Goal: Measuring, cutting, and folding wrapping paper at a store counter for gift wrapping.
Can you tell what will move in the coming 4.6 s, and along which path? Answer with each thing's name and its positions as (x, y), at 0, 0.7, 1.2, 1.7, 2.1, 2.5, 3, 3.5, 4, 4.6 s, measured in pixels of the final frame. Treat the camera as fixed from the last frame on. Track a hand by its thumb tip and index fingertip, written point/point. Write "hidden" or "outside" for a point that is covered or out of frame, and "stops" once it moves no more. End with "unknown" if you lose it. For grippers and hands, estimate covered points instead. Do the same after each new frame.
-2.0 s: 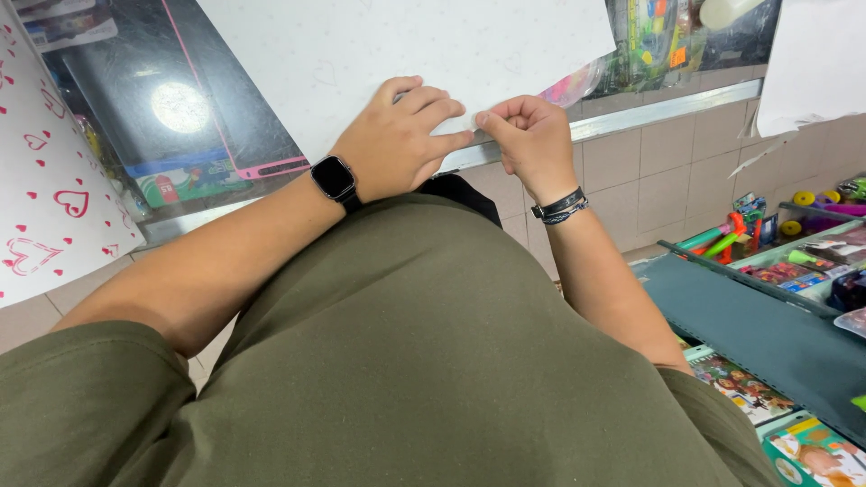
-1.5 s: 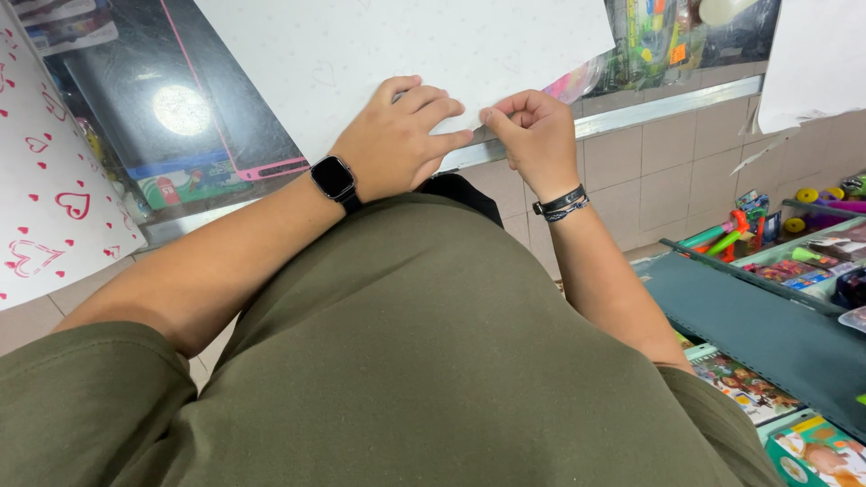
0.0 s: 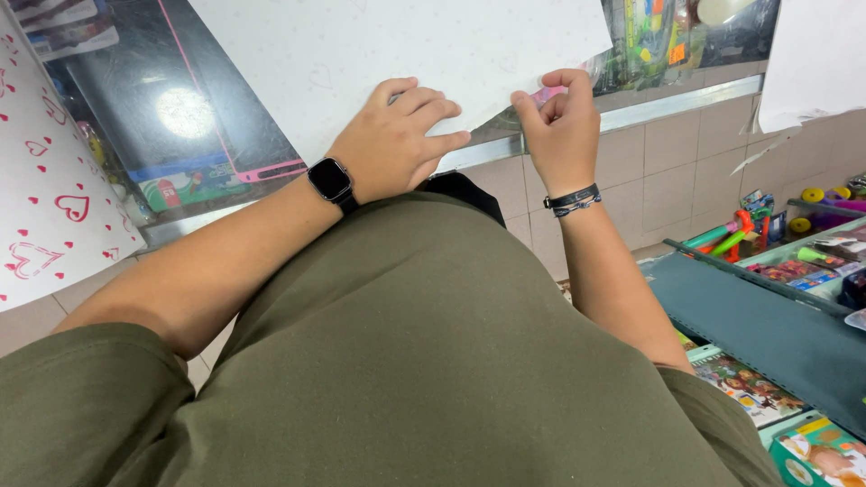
white wrapping paper sheet: (399, 47) outside outside outside outside outside outside outside (420, 1) (349, 6)
strip of clear tape: hidden hidden hidden hidden hidden hidden outside outside (674, 42) (490, 102)
left hand: (440, 152)/(464, 141) (455, 130)/(469, 133) (458, 127)/(466, 125) (481, 122)/(491, 116) (511, 115)/(521, 102) (524, 110)/(533, 97) (523, 113)/(534, 98) (518, 116)/(527, 98) (494, 69)/(514, 65) (492, 94)/(488, 106)
right hand: (518, 97)/(542, 90) outside unknown

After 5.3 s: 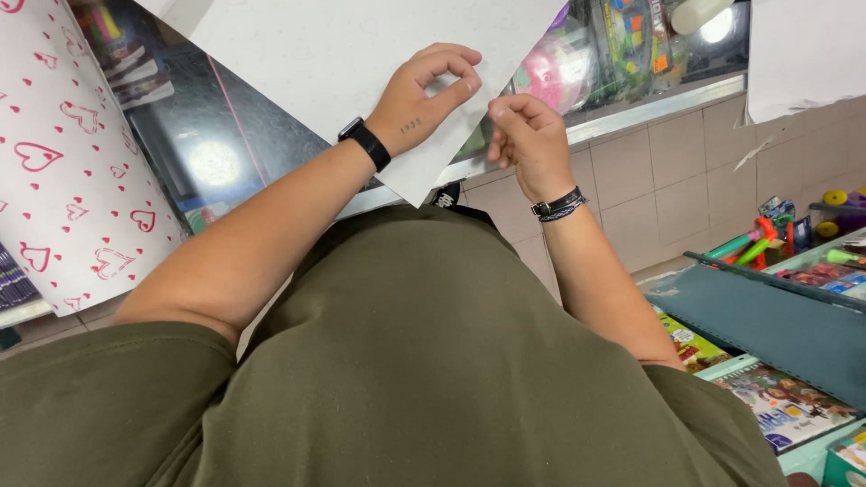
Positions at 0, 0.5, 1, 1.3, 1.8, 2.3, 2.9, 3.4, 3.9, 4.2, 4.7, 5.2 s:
white wrapping paper sheet: (359, 47) (372, 63) (396, 66) (450, 56) (451, 60) (446, 66) (441, 59) (436, 58) (424, 52) (431, 51) (422, 8) outside
strip of clear tape: (484, 97) (523, 104) (434, 147) (415, 139) (424, 152) (437, 152) (437, 154) (446, 152) (447, 148) (447, 148) hidden hidden
left hand: (476, 80)/(475, 90) (451, 118)/(463, 107) (436, 192)/(439, 108) (439, 189)/(445, 99) (437, 191)/(442, 93) (441, 164)/(442, 98) (440, 152)/(443, 99) (436, 153)/(444, 103) (441, 147)/(450, 107) (426, 143)/(457, 109) (458, 139)/(456, 110) (472, 140)/(472, 108)
right hand: (495, 109)/(490, 109) (543, 112)/(541, 118) (461, 138)/(473, 149) (439, 126)/(446, 136) (439, 144)/(458, 154) (450, 142)/(465, 149) (451, 143)/(475, 141) (461, 141)/(500, 137) (511, 120)/(549, 134) (601, 92)/(628, 117) outside outside

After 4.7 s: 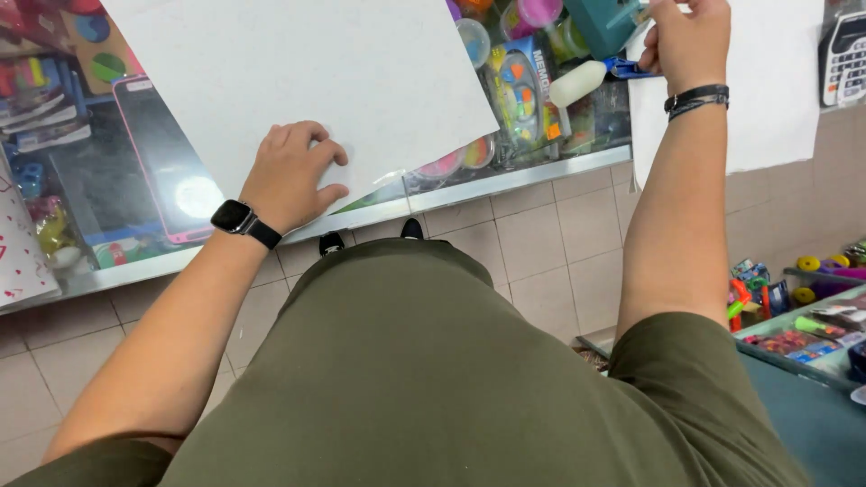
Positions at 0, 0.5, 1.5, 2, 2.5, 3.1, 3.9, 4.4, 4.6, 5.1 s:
white wrapping paper sheet: (298, 74) (316, 48) (319, 61) (321, 74) (369, 109) (353, 101) (328, 89) (330, 89) (326, 86) (333, 101)
strip of clear tape: hidden hidden (637, 28) (635, 32) (439, 163) (351, 176) (352, 173) (366, 169) (383, 160) (374, 190)
left hand: (342, 190)/(339, 163) (352, 192)/(352, 163) (367, 187)/(366, 160) (366, 187)/(360, 165) (355, 175)/(362, 161) (325, 158)/(348, 140) (335, 160)/(346, 136) (334, 159)/(345, 134) (330, 157)/(343, 135) (335, 183)/(350, 159)
right hand: (660, 6)/(656, 3) outside/(658, 13) (642, 28)/(637, 45) (637, 46)/(653, 60) (454, 156)/(459, 166) (355, 170)/(373, 176) (358, 169)/(379, 160) (377, 166)/(407, 140) (398, 157)/(428, 156) (386, 189)/(386, 182)

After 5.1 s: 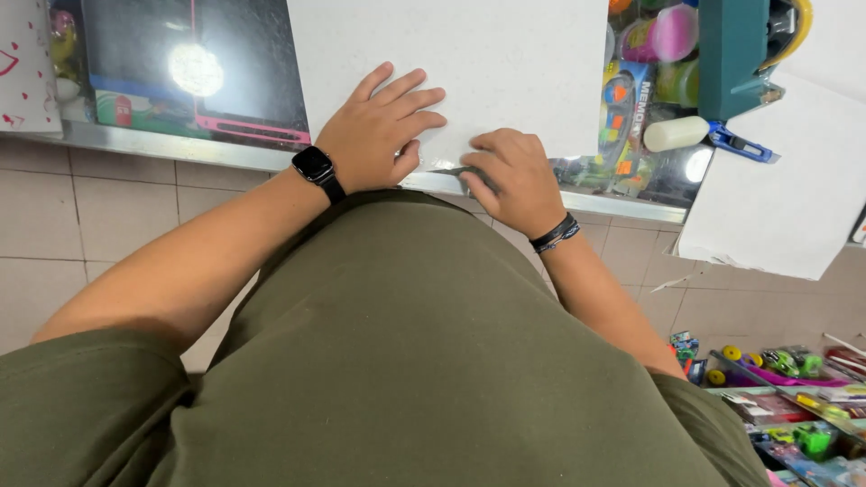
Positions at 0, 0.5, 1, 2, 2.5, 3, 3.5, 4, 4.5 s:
white wrapping paper sheet: (453, 54) (463, 109) (480, 134) (457, 154) (441, 130) (387, 86) outside (397, 30) outside
strip of clear tape: (453, 164) (446, 206) (448, 215) hidden hidden hidden hidden hidden hidden
left hand: (414, 140)/(440, 122) (418, 182)/(441, 170) (416, 189)/(440, 181) (407, 192)/(437, 177) (407, 221)/(423, 203) (366, 116)/(325, 9) (370, 34)/outside (342, 97)/outside (306, 54)/outside
right hand: (466, 168)/(469, 161) (451, 214)/(455, 199) (456, 217)/(462, 215) (450, 223)/(457, 230) (504, 213)/(489, 213) (379, 297)/(387, 280) (423, 308)/(428, 299) (575, 242)/(575, 232) (690, 156)/(713, 100)

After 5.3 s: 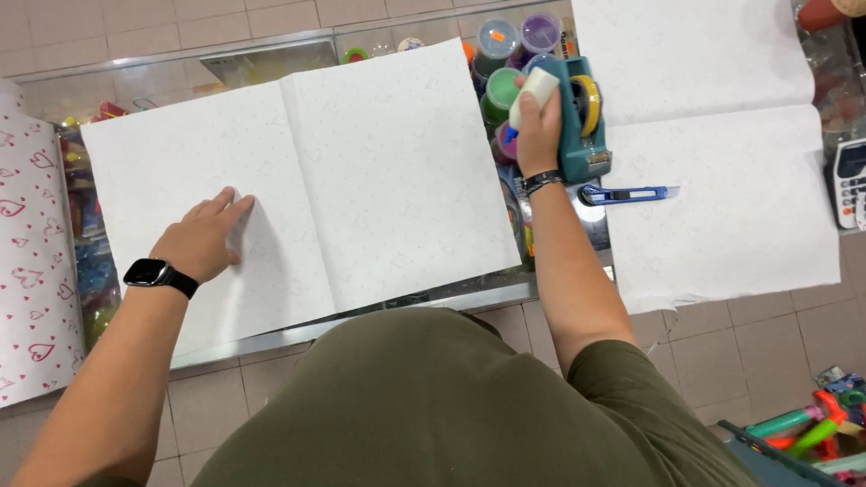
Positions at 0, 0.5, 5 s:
glue bottle with blue cap: (533, 97) (509, 44) (524, 251)
left hand: (227, 259)/(247, 199) (331, 175)/(329, 136) unknown
right hand: (526, 94)/(524, 78) (489, 42)/(503, 31) (513, 241)/(508, 244)

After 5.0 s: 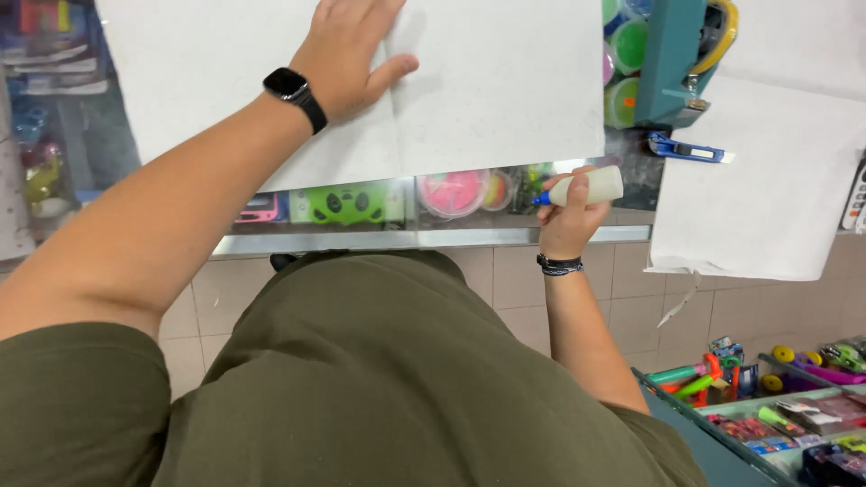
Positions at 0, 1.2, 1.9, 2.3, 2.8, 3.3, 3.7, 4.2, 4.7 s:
white wrapping paper sheet: hidden (305, 51) (314, 75) (344, 92) (373, 108) (362, 126) (364, 122) (376, 116) (373, 110)
glue bottle with blue cap: (585, 188) (127, 154) (142, 169) (206, 166) (304, 162) (406, 152) (476, 143) (572, 139) (658, 135)
right hand: (583, 175)/(569, 177) (91, 178)/(118, 160) (103, 183)/(137, 170) (167, 175)/(197, 168) (266, 164)/(291, 161) (372, 151)/(391, 148) (448, 140)/(460, 139) (551, 130)/(559, 131) (643, 122)/(648, 126)

